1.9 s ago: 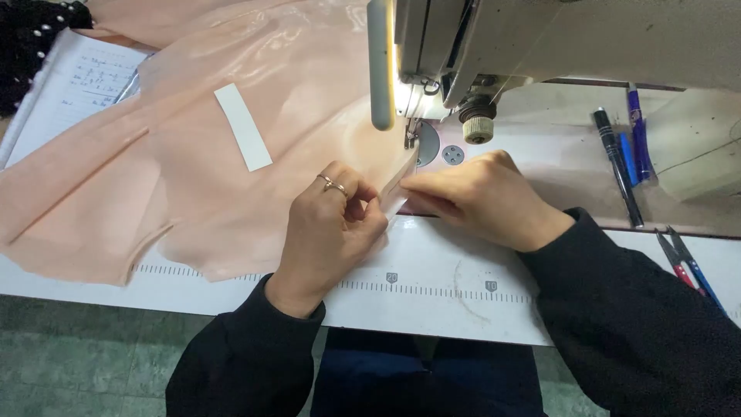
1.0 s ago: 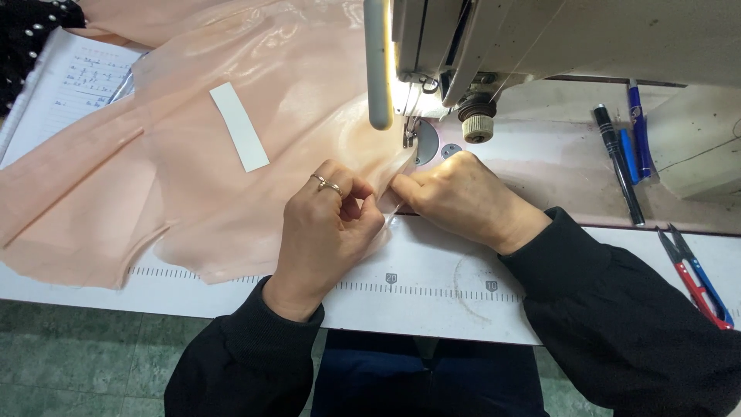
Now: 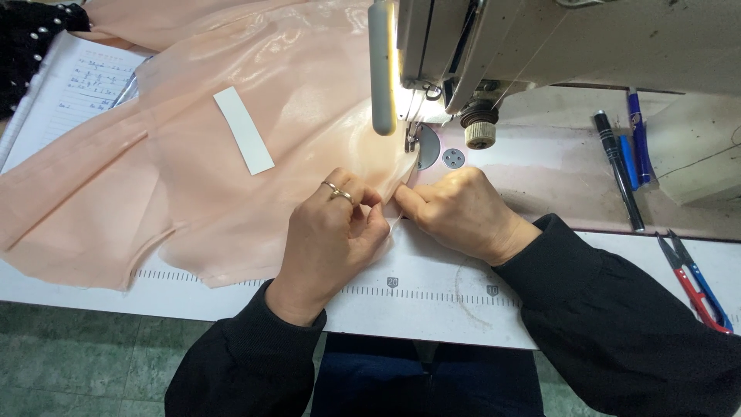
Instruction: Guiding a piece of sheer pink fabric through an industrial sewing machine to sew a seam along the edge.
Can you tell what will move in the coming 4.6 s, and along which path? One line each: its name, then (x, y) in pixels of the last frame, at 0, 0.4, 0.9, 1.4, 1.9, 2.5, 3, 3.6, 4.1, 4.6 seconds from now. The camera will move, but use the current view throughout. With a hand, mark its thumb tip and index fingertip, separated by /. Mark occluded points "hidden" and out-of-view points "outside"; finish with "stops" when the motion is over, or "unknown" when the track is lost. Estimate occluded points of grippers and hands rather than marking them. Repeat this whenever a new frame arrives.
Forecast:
sheer pink fabric: (237, 154) (238, 155) (237, 143) (235, 135) (236, 135) (237, 134) (237, 141) (243, 133) stops
left hand: (373, 209)/(374, 210) (365, 194)/(370, 159) (344, 221)/(355, 142) (299, 154)/(310, 117) (293, 140)/(306, 130) (286, 141)/(319, 125) (370, 185)/(335, 177) (378, 220)/(388, 194) (376, 188)/(366, 193) (374, 199)/(370, 191)
right hand: (401, 199)/(392, 178) (402, 200)/(413, 197) (405, 203)/(416, 202) (407, 203)/(417, 203) (409, 206)/(427, 210) (412, 200)/(424, 202) (413, 200)/(427, 203) (410, 193)/(414, 194) (412, 191)/(405, 186) (418, 198)/(400, 181)

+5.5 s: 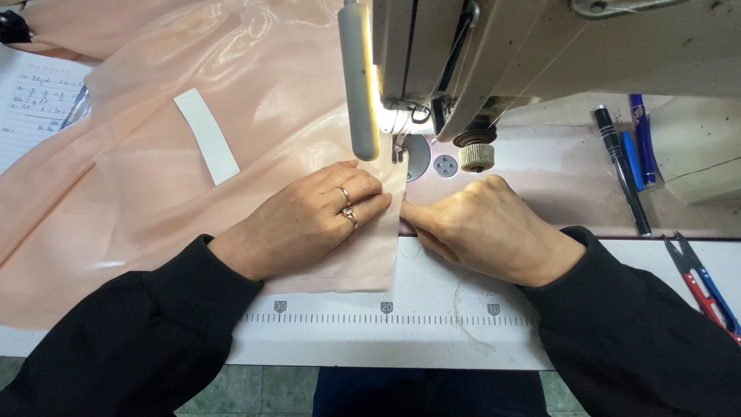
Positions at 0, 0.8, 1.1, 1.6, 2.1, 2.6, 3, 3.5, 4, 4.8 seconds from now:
left hand: (361, 205)/(383, 196) (383, 200)/(389, 194) (385, 201)/(389, 193) (386, 204)/(390, 193) (384, 205)/(389, 195) (383, 208)/(388, 197) (381, 209)/(390, 198) (381, 209)/(390, 200) (381, 209)/(390, 198) (393, 219)/(387, 204)
right hand: (419, 220)/(411, 218) (425, 221)/(401, 208) (424, 222)/(397, 205) (425, 220)/(395, 205) (426, 220)/(396, 207) (443, 223)/(432, 221) (436, 225)/(415, 221) (438, 210)/(409, 198) (435, 204)/(409, 188) (429, 222)/(410, 220)

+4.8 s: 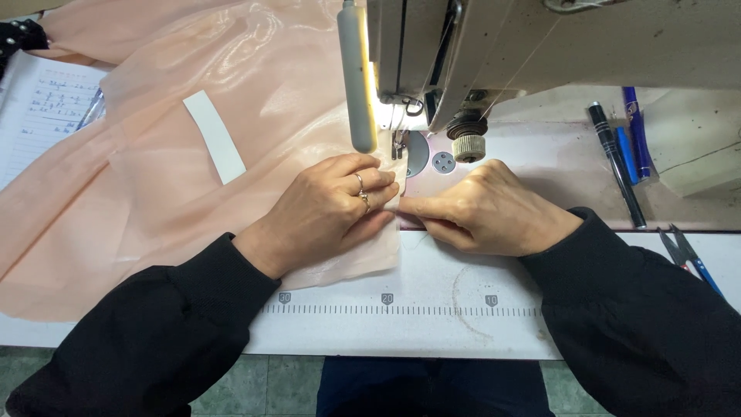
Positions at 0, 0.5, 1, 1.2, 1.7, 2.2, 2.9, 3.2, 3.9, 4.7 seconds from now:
sheer pink fabric: (213, 160) (214, 160) (216, 159) (215, 159) (215, 160) (213, 163) (205, 165) (205, 166) (196, 167) (199, 167)
left hand: (393, 212)/(387, 199) (384, 195)/(387, 191) (388, 198)/(393, 192) (389, 198)/(394, 193) (389, 198)/(393, 193) (389, 202)/(389, 201) (387, 213)/(390, 204) (387, 214)/(390, 205) (391, 220)/(390, 206) (390, 223)/(397, 204)
right hand: (427, 215)/(409, 214) (422, 215)/(394, 203) (418, 211)/(391, 197) (417, 210)/(393, 198) (417, 212)/(400, 207) (433, 180)/(416, 179) (425, 197)/(402, 197) (425, 196)/(402, 195) (433, 202)/(408, 197) (435, 202)/(404, 195)

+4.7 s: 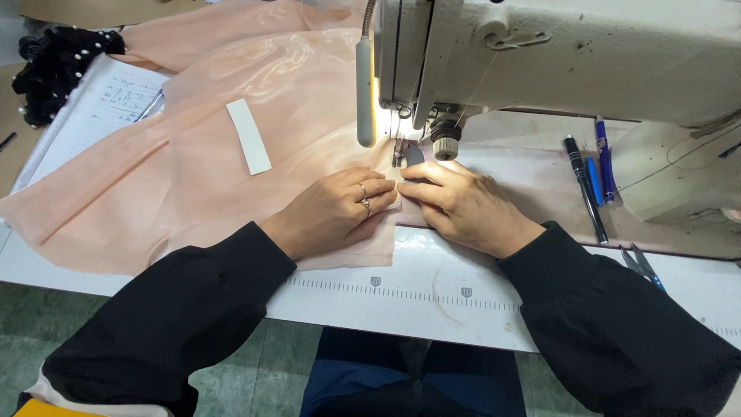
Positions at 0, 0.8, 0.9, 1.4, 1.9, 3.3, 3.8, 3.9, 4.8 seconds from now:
white paper strip: (249, 136) (250, 106) (293, 118) (388, 185) (387, 182) (386, 187) (385, 184) stops
left hand: (386, 212)/(393, 198) (242, 129)/(249, 116) (283, 156)/(297, 147) (399, 233)/(403, 217) (387, 223)/(396, 213) (387, 191)/(391, 188) (385, 188)/(389, 189) (389, 193)/(388, 190) (387, 186)/(383, 191)
right hand: (425, 200)/(400, 193) (430, 199)/(406, 195) (429, 199)/(405, 195) (427, 194)/(405, 192) (427, 193)/(403, 190) (427, 189)/(406, 185) (430, 189)/(408, 185) (430, 188)/(410, 185) (433, 181)/(410, 176)

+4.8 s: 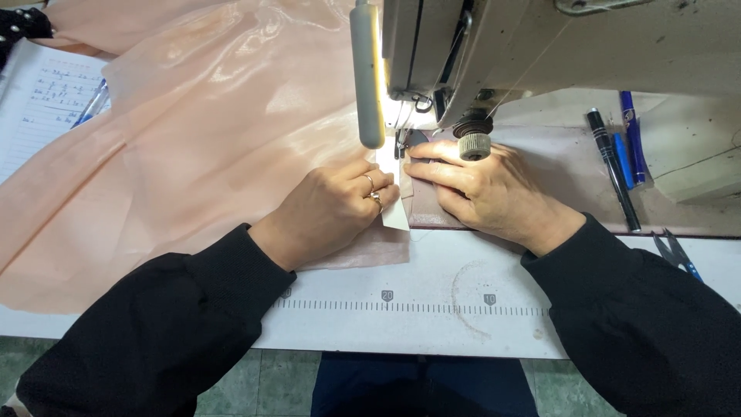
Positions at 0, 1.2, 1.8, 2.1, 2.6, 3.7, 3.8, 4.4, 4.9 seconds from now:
sheer pink fabric: (212, 147) (208, 148) (205, 148) (207, 149) (210, 158) (199, 165) stops
white paper strip: (391, 183) (389, 174) (388, 172) (391, 168) (393, 183) (213, 139) stops
left hand: (388, 188)/(383, 194) (388, 188)/(382, 189) (389, 189)/(383, 187) (388, 190)/(377, 191) (393, 203)/(391, 199) (328, 251)/(340, 228) (327, 247)/(339, 223) (325, 237)/(339, 221) (326, 238)/(339, 220)
right hand: (442, 179)/(414, 174) (437, 180)/(414, 174) (435, 181)/(414, 174) (435, 179)/(415, 173) (444, 182)/(421, 174) (454, 207)/(438, 218) (451, 209)/(438, 220) (440, 222)/(416, 227) (415, 207)/(383, 202)

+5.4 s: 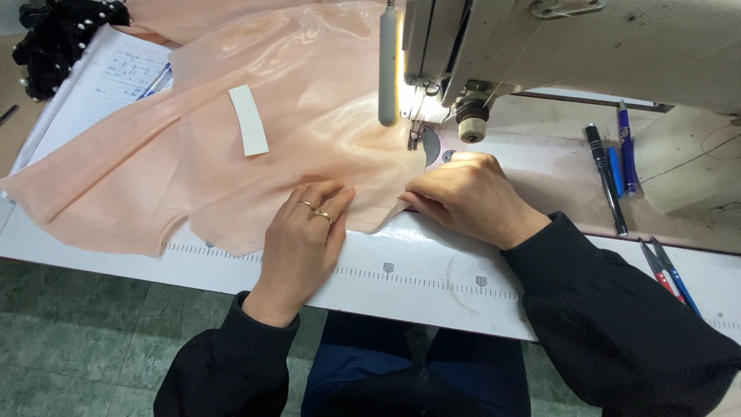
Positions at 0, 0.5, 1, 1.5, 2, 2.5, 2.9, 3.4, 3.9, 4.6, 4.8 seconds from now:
sheer pink fabric: (242, 137) (245, 137) (250, 137) (252, 137) (256, 136) stops
left hand: (340, 216)/(351, 193) (407, 210)/(402, 199) (399, 206)/(395, 205) (403, 200)/(396, 202) (388, 186)/(385, 186) stops
right hand: (408, 192)/(411, 194) (428, 171)/(428, 171) (443, 181)/(443, 186) (442, 185)/(456, 195) (436, 178)/(427, 173) (419, 184)/(413, 179) (421, 188)/(409, 174) (421, 188)/(423, 187) (420, 184)/(425, 180) (412, 183)/(423, 184) (411, 182)/(421, 184)

